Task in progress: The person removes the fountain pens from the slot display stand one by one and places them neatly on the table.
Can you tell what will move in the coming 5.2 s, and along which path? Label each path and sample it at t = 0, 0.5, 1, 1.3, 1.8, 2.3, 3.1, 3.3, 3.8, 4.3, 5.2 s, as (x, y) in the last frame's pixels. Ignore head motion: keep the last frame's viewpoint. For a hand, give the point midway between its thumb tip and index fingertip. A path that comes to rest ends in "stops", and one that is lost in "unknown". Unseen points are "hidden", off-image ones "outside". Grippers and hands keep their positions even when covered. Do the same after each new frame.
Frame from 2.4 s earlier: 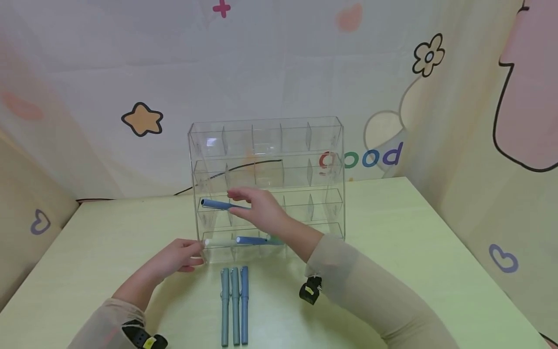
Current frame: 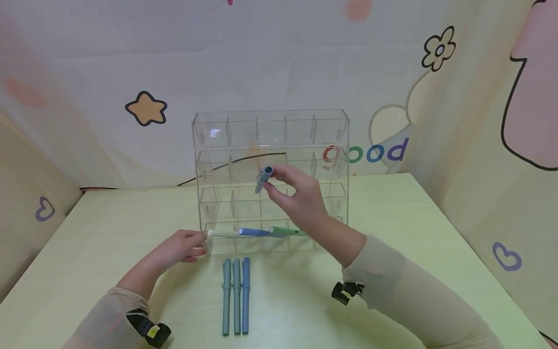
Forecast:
slate blue fountain pen: (263, 179) (271, 190) (274, 204) (271, 220) (268, 253) (266, 282) (282, 292) (283, 291) (277, 294) (264, 294) (256, 294)
right hand: (267, 179) (279, 186) (282, 194) (278, 206) (273, 234) (268, 257) (274, 268) (274, 268) (273, 265) (264, 260) (257, 260)

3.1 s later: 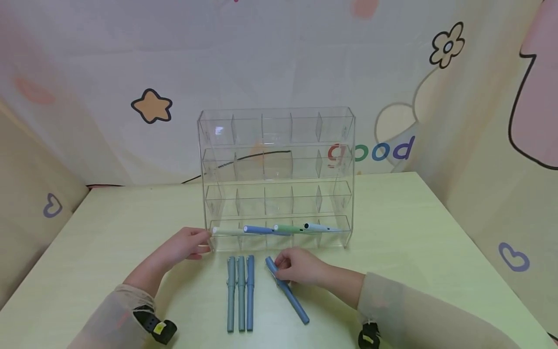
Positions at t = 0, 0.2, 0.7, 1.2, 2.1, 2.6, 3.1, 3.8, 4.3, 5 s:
slate blue fountain pen: (287, 290) (287, 289) (282, 292) (268, 292) (261, 292) stops
right hand: (278, 266) (279, 266) (277, 263) (268, 258) (262, 258) (262, 257) (273, 254) (299, 247) (317, 222) (312, 224)

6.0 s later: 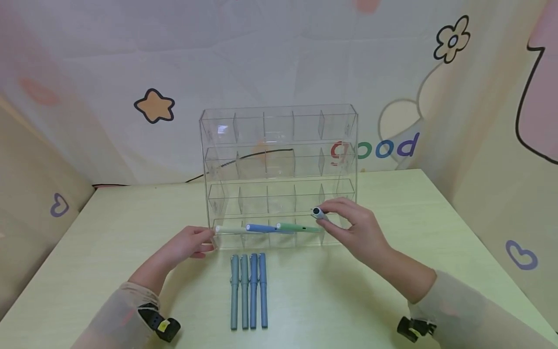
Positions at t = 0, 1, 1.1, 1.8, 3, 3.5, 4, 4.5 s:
light blue fountain pen: (320, 214) (305, 250) (304, 252) (296, 272) (287, 287) (277, 289) (275, 288) (273, 289)
right hand: (317, 216) (300, 237) (299, 238) (294, 244) (279, 257) (274, 255) stops

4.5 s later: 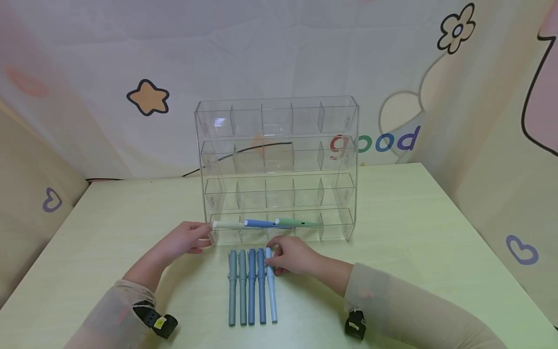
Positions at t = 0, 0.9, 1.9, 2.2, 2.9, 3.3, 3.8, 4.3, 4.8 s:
green fountain pen: (296, 223) (296, 223) (293, 224) (295, 218) (292, 206) (296, 214) (295, 233) (291, 265) (290, 283)
right hand: (270, 250) (288, 237) (287, 221) (289, 215) (294, 207) (296, 207) (295, 219) (289, 236) (285, 253)

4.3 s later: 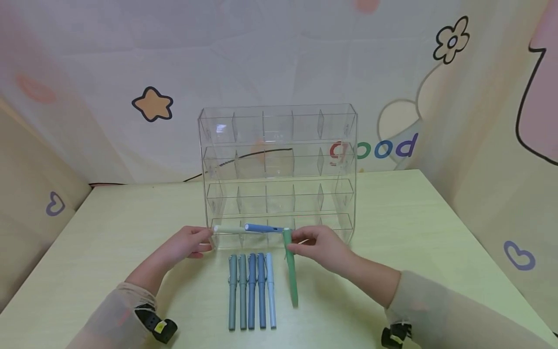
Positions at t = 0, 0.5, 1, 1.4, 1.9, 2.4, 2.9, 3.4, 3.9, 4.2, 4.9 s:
green fountain pen: (291, 269) (290, 287) (293, 290) (285, 290) (283, 289) stops
bright blue fountain pen: (268, 229) (268, 229) (268, 229) (268, 229) (268, 229) (268, 229) (268, 229) (268, 229) (268, 229) (267, 228) (285, 217)
right hand: (290, 240) (285, 257) (285, 260) (282, 256) (281, 254) (281, 254) (282, 242) (278, 224) (268, 227) (268, 226) (287, 215)

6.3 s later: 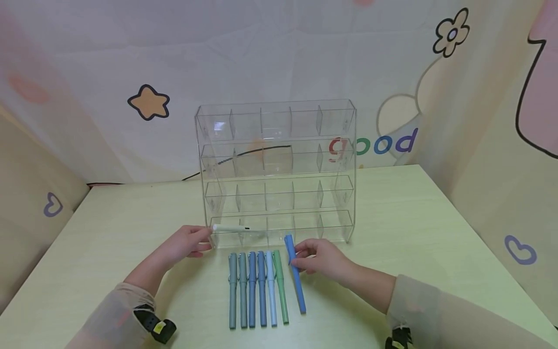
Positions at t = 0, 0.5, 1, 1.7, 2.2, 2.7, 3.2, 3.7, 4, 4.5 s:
bright blue fountain pen: (296, 273) (297, 282) (296, 284) (290, 285) stops
pale cream fountain pen: (239, 229) (239, 229) (239, 229) (239, 229) (239, 229) (239, 229) (239, 229) (239, 229) (239, 229) (236, 214)
right hand: (294, 252) (292, 259) (292, 260) (289, 255) (285, 237) (272, 227) (251, 225) (240, 228) (239, 227) (241, 214)

